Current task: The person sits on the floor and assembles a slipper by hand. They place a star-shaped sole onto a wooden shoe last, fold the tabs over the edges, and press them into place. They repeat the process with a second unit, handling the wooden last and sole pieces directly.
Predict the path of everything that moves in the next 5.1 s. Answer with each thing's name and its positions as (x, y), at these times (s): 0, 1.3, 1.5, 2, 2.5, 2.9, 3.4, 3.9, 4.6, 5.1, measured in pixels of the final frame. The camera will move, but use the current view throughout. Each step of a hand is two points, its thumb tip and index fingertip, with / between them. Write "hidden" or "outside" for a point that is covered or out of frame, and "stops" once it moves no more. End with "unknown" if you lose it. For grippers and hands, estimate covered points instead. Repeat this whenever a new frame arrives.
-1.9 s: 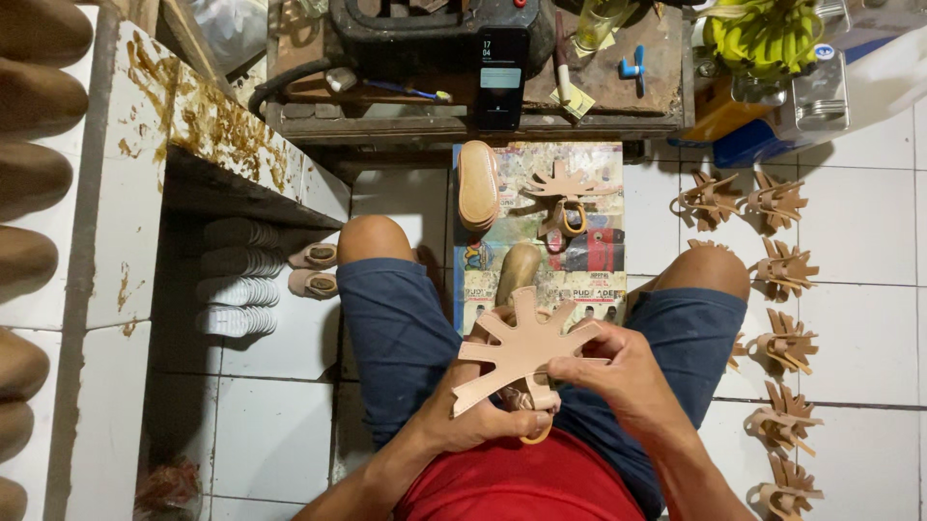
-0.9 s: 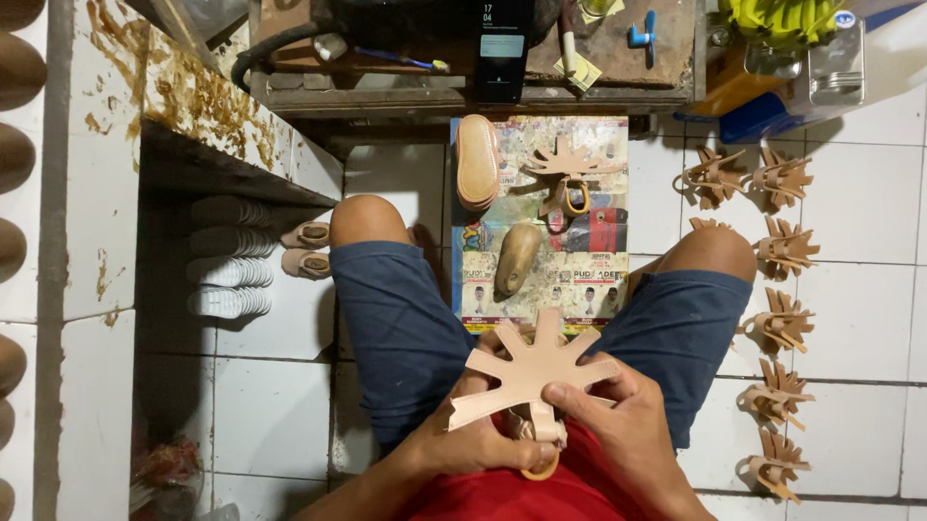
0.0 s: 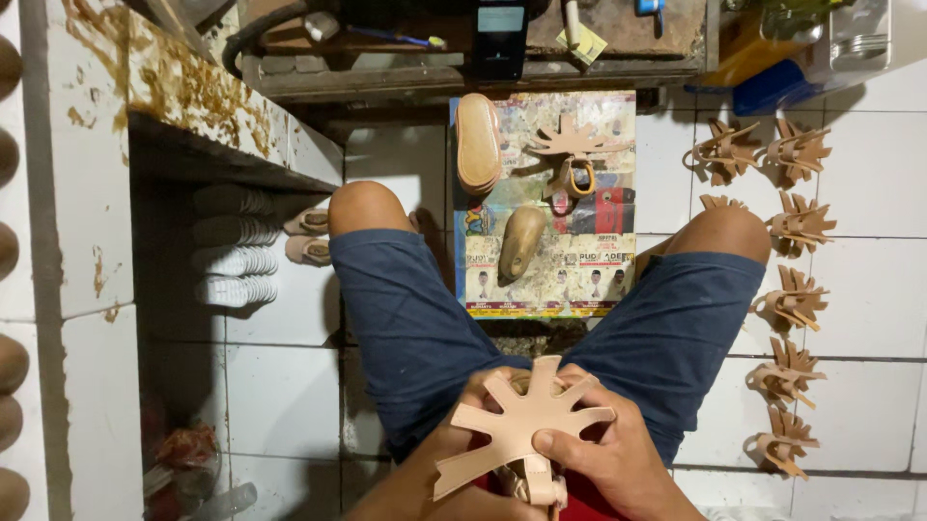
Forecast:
left hand: (529, 457)/(530, 386) (527, 440)/(524, 395) (530, 445)/(524, 392) (538, 453)/(525, 390) (536, 443)/(527, 395) (542, 466)/(528, 398) (534, 449)/(530, 399) (530, 451)/(531, 399) (522, 453)/(524, 405) (520, 462)/(514, 406)
right hand: (546, 442)/(541, 412) (548, 440)/(535, 402) (551, 438)/(538, 398) (552, 437)/(539, 397) (556, 443)/(538, 404) (558, 448)/(540, 415) (555, 447)/(539, 403) (552, 445)/(536, 410) (550, 452)/(532, 414) (547, 463)/(539, 413)

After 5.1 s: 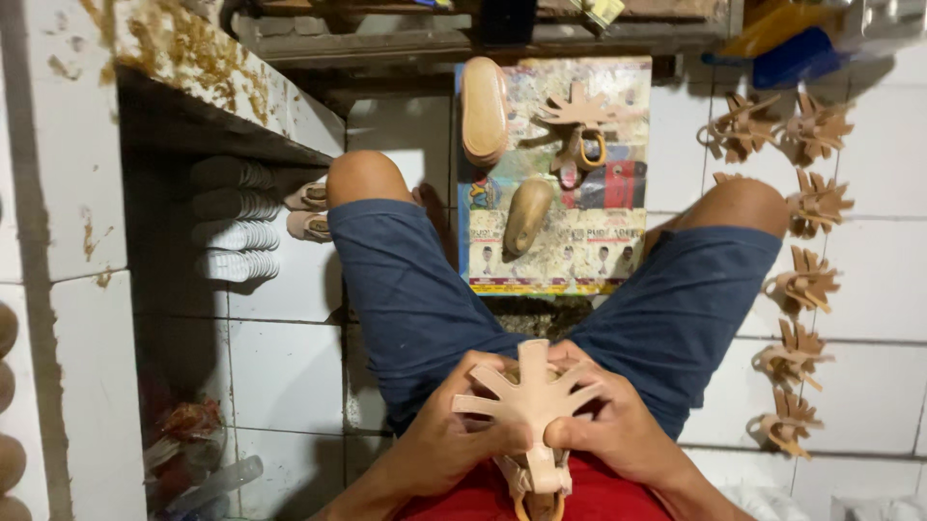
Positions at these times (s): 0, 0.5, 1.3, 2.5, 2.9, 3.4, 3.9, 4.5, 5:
tan strapped sandal upper on a wooden last: (536, 428) (504, 436) (492, 440) (553, 431) (601, 432) (584, 414) (531, 382) (544, 400) (592, 431)
left hand: (522, 435)/(517, 380) (489, 446)/(474, 384) (463, 449)/(453, 376) (532, 446)/(545, 375) (566, 425)/(567, 404) (536, 386)/(551, 379) (500, 360)/(519, 340) (511, 371)/(533, 357) (548, 392)/(555, 396)
right hand: (550, 436)/(542, 387) (548, 428)/(532, 415) (544, 423)/(521, 426) (574, 437)/(549, 390) (649, 426)/(607, 367) (622, 396)/(586, 347) (555, 365)/(526, 323) (577, 384)/(549, 338) (644, 415)/(594, 373)

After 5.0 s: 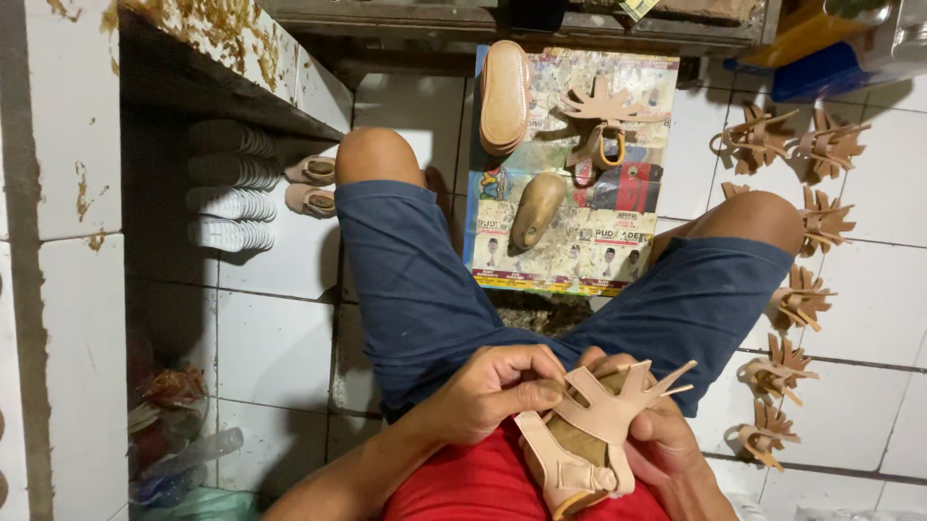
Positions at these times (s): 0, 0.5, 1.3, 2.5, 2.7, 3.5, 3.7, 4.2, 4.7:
tan strapped sandal upper on a wooden last: (591, 434) (559, 422) (616, 482) (552, 440) (552, 436) (557, 453) (559, 458) (565, 488) (561, 482)
left hand: (551, 393)/(557, 396) (526, 390)/(545, 380) (570, 457)/(593, 421) (550, 428)/(540, 387) (551, 433)/(539, 393) (549, 461)/(543, 407) (553, 470)/(549, 414) (546, 516)/(550, 457) (564, 512)/(561, 439)
right hand: (645, 423)/(595, 375) (605, 417)/(571, 359) (680, 513)/(635, 458) (590, 385)/(593, 370) (570, 362)/(579, 371) (586, 408)/(590, 372) (593, 429)/(592, 392) (625, 506)/(594, 464) (615, 484)/(586, 452)

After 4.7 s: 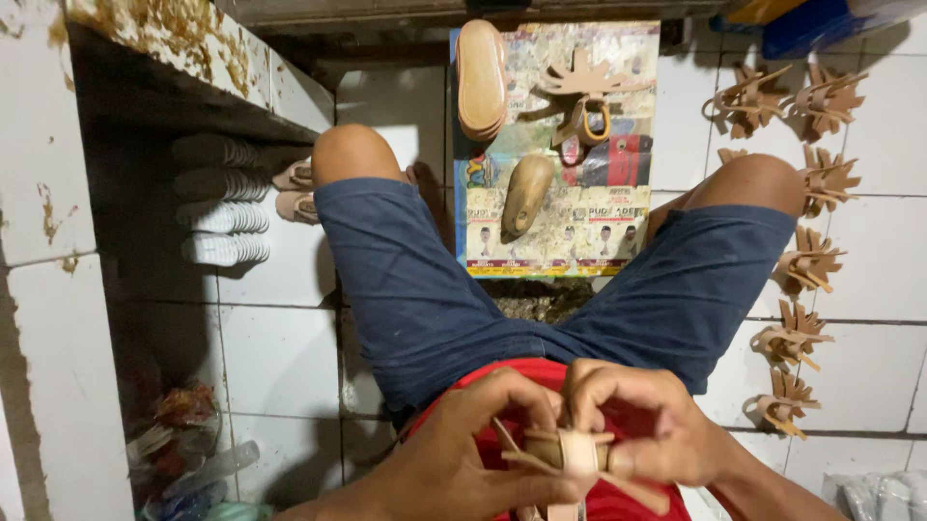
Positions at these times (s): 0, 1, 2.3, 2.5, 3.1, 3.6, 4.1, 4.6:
tan strapped sandal upper on a wooden last: (565, 466) (534, 465) (560, 492) (563, 461) (581, 442) (582, 453) (553, 451) (560, 457)
left hand: (568, 497)/(561, 422) (506, 468)/(514, 406) (541, 505)/(560, 451) (550, 481)/(549, 388) (546, 405)/(552, 405) (563, 414)/(613, 336) (532, 424)/(532, 420) (533, 409)/(540, 420)
right hand: (622, 464)/(591, 434) (557, 426)/(508, 359) (601, 473)/(508, 382) (598, 437)/(545, 332) (627, 431)/(605, 373) (639, 456)/(615, 375) (588, 459)/(587, 320) (599, 480)/(607, 333)

